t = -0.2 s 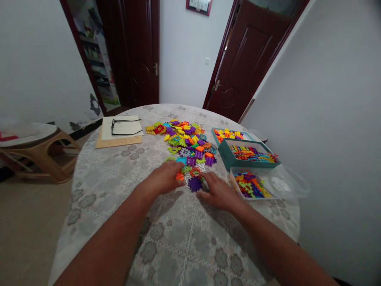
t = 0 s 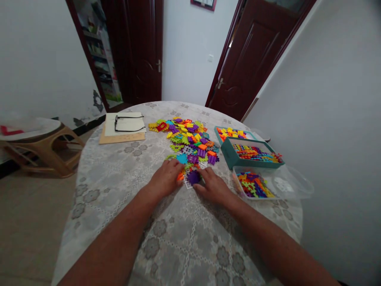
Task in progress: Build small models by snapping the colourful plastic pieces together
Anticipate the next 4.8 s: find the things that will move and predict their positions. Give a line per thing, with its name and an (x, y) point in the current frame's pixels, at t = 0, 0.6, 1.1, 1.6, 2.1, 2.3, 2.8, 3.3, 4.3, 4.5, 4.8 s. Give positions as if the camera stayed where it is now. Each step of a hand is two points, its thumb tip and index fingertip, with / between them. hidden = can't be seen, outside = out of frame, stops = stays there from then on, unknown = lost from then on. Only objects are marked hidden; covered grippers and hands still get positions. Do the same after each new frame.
purple-based stack of flat pieces: (193, 177) (198, 170) (196, 173) (196, 174) (196, 174) (192, 177) (190, 185) (189, 181) (192, 187) stops
lime green flat piece: (171, 158) (171, 158) (171, 158) (171, 159) (171, 159) (179, 165) (189, 177) (187, 178) hidden hidden hidden
orange ridged block: (180, 176) (174, 174) (163, 180) stops
left hand: (181, 181)/(185, 170) (174, 176)/(182, 169) (170, 176)/(175, 169) (170, 170)/(176, 161) (168, 163)/(173, 159) (177, 168)/(181, 165) (189, 185)/(190, 181) (185, 182)/(189, 179) (187, 188)/(195, 176) (187, 188)/(195, 176) (187, 188)/(194, 184)
right hand: (195, 186)/(196, 169) (202, 177)/(199, 163) (204, 181)/(195, 166) (204, 180)/(195, 168) (204, 180)/(195, 168) (202, 183)/(191, 169) (199, 183)/(189, 172) (203, 175)/(198, 171) (207, 179)/(205, 181) (202, 182)/(200, 187) (199, 187)/(198, 189)

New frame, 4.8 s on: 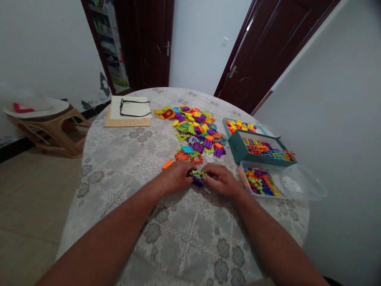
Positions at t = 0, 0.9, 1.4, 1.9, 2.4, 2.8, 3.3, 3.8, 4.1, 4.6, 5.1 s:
purple-based stack of flat pieces: (198, 178) (197, 174) (198, 173) (196, 173) (195, 174) (195, 172) (195, 170) (234, 144) (252, 139) (250, 141) hidden
red-orange flat piece: (198, 160) (198, 160) (202, 168) hidden hidden hidden hidden hidden hidden hidden hidden
left hand: (191, 178)/(198, 174) (191, 176)/(195, 174) (192, 176)/(199, 164) (189, 176)/(192, 172) (191, 177)/(194, 172) (191, 176)/(197, 160) (190, 174)/(197, 162) (190, 159)/(189, 151) (182, 155)/(182, 152) (179, 155)/(180, 152) (178, 166)/(175, 154)
right hand: (204, 178)/(202, 180) (202, 167)/(198, 162) (206, 167)/(206, 173) (199, 164)/(195, 156) (206, 164)/(204, 165) (205, 170)/(202, 172) (201, 178)/(194, 164) (237, 152)/(234, 141) (257, 139)/(253, 132) (254, 139)/(250, 136) (202, 164)/(198, 158)

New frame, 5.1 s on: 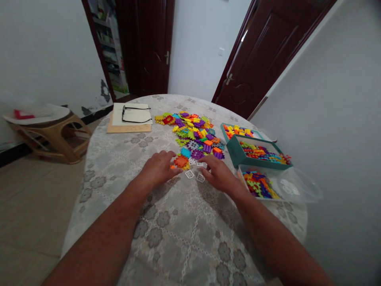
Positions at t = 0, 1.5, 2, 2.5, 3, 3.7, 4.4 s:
orange-based stack of flat pieces: (181, 161) (180, 166) (181, 173) (184, 169) (184, 170) (188, 170) (185, 167)
light blue flat piece: (186, 153) (186, 153) (186, 153) (186, 153) (191, 156) (188, 167) hidden
left hand: (178, 170)/(175, 159) (175, 169)/(178, 170) (176, 173)/(180, 174) (180, 172)/(183, 170) (180, 172)/(181, 172) (182, 174)/(192, 162) (185, 171)/(183, 171)
right hand: (202, 168)/(198, 162) (189, 171)/(185, 170) (192, 167)/(191, 170) (193, 162)/(189, 158) (196, 160)/(195, 157) (195, 162)/(192, 163) (199, 165)/(199, 161)

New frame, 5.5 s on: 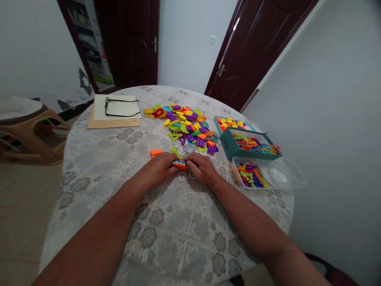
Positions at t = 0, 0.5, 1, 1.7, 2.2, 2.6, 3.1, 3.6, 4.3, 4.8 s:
orange-based stack of flat pieces: (180, 165) (180, 165) (180, 165) (179, 165) (179, 164) (179, 164) (180, 164) (177, 163) (255, 135) (250, 139)
left hand: (179, 168)/(182, 166) (182, 168)/(181, 166) (178, 171)/(182, 164) (175, 170)/(180, 161) (176, 170)/(182, 156) (178, 170)/(182, 155) (178, 169)/(182, 160) (178, 168)/(184, 159) (171, 151)/(172, 147) (172, 153)/(173, 150)
right hand: (188, 163)/(183, 164) (200, 151)/(194, 147) (191, 156)/(191, 155) (202, 147)/(199, 151) (196, 152)/(194, 155) (188, 159)/(185, 161) (189, 159)/(184, 158) (180, 171)/(178, 161) (256, 134)/(257, 129) (260, 140)/(253, 133)

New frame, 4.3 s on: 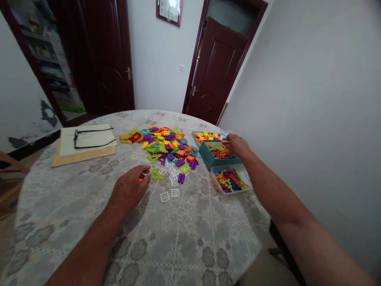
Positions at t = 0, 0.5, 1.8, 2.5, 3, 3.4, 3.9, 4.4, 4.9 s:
purple ridged block bunch: (181, 179) (181, 179) (161, 182) (161, 182) (167, 186) (167, 186) (164, 185) (165, 184) (170, 184)
purple ridged block: (193, 164) (193, 164) hidden (189, 171) (170, 187) hidden hidden hidden hidden
left hand: (149, 175)/(150, 170) (151, 176)/(152, 173) (163, 185)/(165, 181) (163, 186)/(166, 183) (165, 188)/(168, 185) (166, 193)/(169, 184) (163, 191)/(165, 184) (164, 190)/(168, 180) (165, 191)/(169, 171)
right hand: (227, 144)/(227, 140) (231, 148)/(225, 143) (178, 177)/(179, 164) (189, 173)/(188, 169) (174, 182)/(169, 180) (171, 181)/(169, 180) (175, 178)/(176, 173) (177, 176)/(175, 172) (167, 192)/(166, 175)

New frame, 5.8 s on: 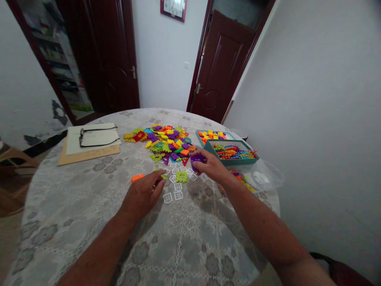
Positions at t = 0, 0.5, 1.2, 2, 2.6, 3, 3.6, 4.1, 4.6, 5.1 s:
purple ridged block bunch: (198, 161) (221, 135) (218, 138) stops
orange ridged block: (195, 159) (195, 159) (195, 159) (195, 159) (192, 167) (191, 194) (190, 205) stops
orange ridged block: (185, 153) (185, 153) (185, 153) (185, 153) (185, 153) (172, 174) (160, 204) stops
grey flat piece: hidden hidden hidden hidden hidden hidden (183, 178) (190, 180) (185, 182) (178, 186)
left hand: (164, 181)/(166, 173) (160, 180)/(162, 176) (151, 175)/(151, 171) (153, 177)/(154, 172) (172, 208)/(172, 179) (172, 202)/(171, 177) (155, 187)/(164, 172) (160, 191)/(166, 190) (171, 186)/(173, 175) (169, 181)/(168, 177)
right hand: (193, 165)/(191, 157) (214, 133)/(216, 129) (197, 147)/(195, 144) (205, 133)/(206, 130) (183, 152)/(188, 151) (178, 170)/(178, 165) (186, 174)/(183, 168) (191, 176)/(190, 167) (183, 196)/(171, 192) (182, 187)/(179, 182)

